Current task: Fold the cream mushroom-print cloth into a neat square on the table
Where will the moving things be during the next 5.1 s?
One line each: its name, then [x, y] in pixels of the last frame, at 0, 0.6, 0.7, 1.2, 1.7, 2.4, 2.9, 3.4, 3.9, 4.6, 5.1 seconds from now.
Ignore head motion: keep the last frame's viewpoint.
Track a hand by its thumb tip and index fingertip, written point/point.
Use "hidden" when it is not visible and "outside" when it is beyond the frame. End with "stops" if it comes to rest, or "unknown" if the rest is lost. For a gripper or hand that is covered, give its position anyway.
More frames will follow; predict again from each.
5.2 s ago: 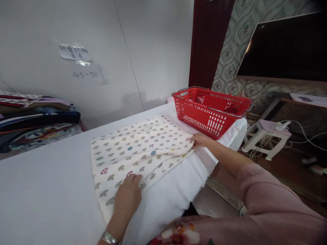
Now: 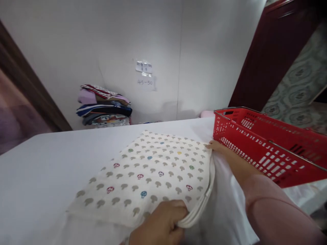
cream mushroom-print cloth: [157, 167] [124, 185] [131, 170] [115, 96] [127, 156] [128, 162] [125, 161] [125, 162] [126, 160] stops
left hand: [176, 231]/[176, 230] [26, 176]/[41, 165] [64, 144]/[71, 141] outside [59, 206]/[64, 204] [78, 232]/[89, 213] [92, 215]/[100, 210] [114, 206]/[117, 207] [120, 200]/[123, 200] [117, 191]/[120, 193] [118, 206]/[122, 207]
right hand: [205, 147]/[207, 147] [209, 127]/[208, 124] [193, 122]/[193, 119] [189, 84]/[194, 80] [180, 175]/[181, 172] [166, 196]/[161, 191] [155, 192]/[151, 192] [153, 194]/[148, 194] [154, 189]/[149, 190] [155, 183]/[149, 185] [156, 196]/[149, 199]

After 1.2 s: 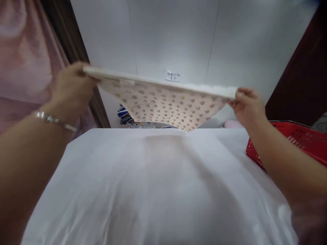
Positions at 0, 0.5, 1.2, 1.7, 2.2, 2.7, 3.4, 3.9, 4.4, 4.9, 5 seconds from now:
cream mushroom-print cloth: [168, 103] [162, 157] [162, 163] stops
left hand: [97, 72]/[93, 76] [110, 189]/[112, 189] [122, 217]/[130, 203] [134, 205]/[138, 203] [151, 202]/[152, 204] [156, 198]/[157, 199] [153, 189]/[155, 191] [153, 203]/[155, 205] [154, 204]/[154, 208] [156, 205]/[156, 206] [157, 205]/[156, 205]
right hand: [236, 94]/[242, 90] [214, 188]/[214, 185] [199, 207]/[192, 200] [187, 199]/[182, 198] [185, 201]/[179, 199] [186, 196]/[181, 196] [187, 189]/[180, 190] [187, 204]/[180, 205] [187, 200]/[181, 202] [188, 196]/[185, 200] [188, 195]/[185, 200]

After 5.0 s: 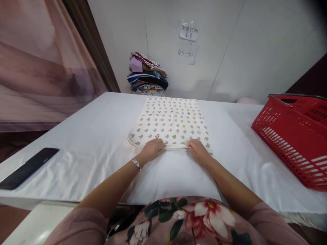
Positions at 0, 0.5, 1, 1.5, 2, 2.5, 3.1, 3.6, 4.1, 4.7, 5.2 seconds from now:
left hand: [166, 149]/[165, 150] [166, 148]/[164, 150] [163, 148]/[164, 150] [161, 148]/[164, 148] [166, 140]/[167, 142] [164, 147]/[166, 148] [164, 149]/[167, 148] [165, 146]/[168, 144] [163, 145]/[165, 147] [164, 147]/[164, 148] [165, 148]/[165, 150]

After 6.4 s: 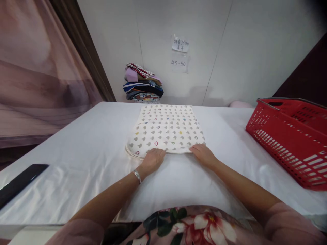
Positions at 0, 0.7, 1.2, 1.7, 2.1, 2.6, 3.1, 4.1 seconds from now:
cream mushroom-print cloth: [167, 127] [166, 119] [167, 128] [169, 132] [170, 133] [170, 135] [170, 134] [167, 132]
left hand: [160, 155]/[163, 157] [157, 129]/[162, 125] [161, 157]/[168, 154] [156, 161]/[161, 158] [156, 161]/[160, 157] [131, 157]/[135, 156] [123, 165]/[131, 159] unknown
right hand: [196, 152]/[190, 151] [205, 131]/[197, 126] [209, 153]/[200, 151] [212, 162]/[202, 160] [184, 160]/[173, 157] [170, 164]/[161, 161] [167, 167]/[158, 165] [205, 132]/[201, 133]

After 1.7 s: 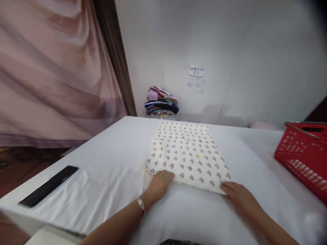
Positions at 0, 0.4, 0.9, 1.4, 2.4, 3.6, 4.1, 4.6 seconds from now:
left hand: [168, 179]/[174, 177] [168, 180]/[172, 176] [144, 171]/[148, 171] [137, 178]/[144, 173] unknown
right hand: [232, 193]/[219, 188] [198, 184]/[186, 178] [182, 185]/[173, 181] [179, 189]/[170, 185] [222, 154]/[217, 154] [212, 140]/[212, 142] stops

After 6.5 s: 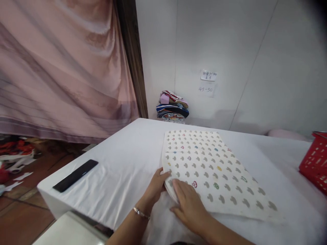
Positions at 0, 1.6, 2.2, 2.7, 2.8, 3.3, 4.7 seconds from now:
cream mushroom-print cloth: [202, 163] [225, 183] [210, 95] [199, 147] [199, 149] [197, 156] [199, 155]
left hand: [172, 170]/[169, 167] [156, 138]/[156, 135] [177, 67]/[176, 66] [162, 166]/[166, 163] [158, 167]/[162, 163] [151, 176]/[156, 172] [167, 176]/[168, 178]
right hand: [175, 210]/[172, 183] [304, 155]/[296, 152] [298, 95]/[299, 93] [258, 185]/[250, 179] [261, 191]/[252, 185] [263, 205]/[252, 198] [236, 196]/[230, 197]

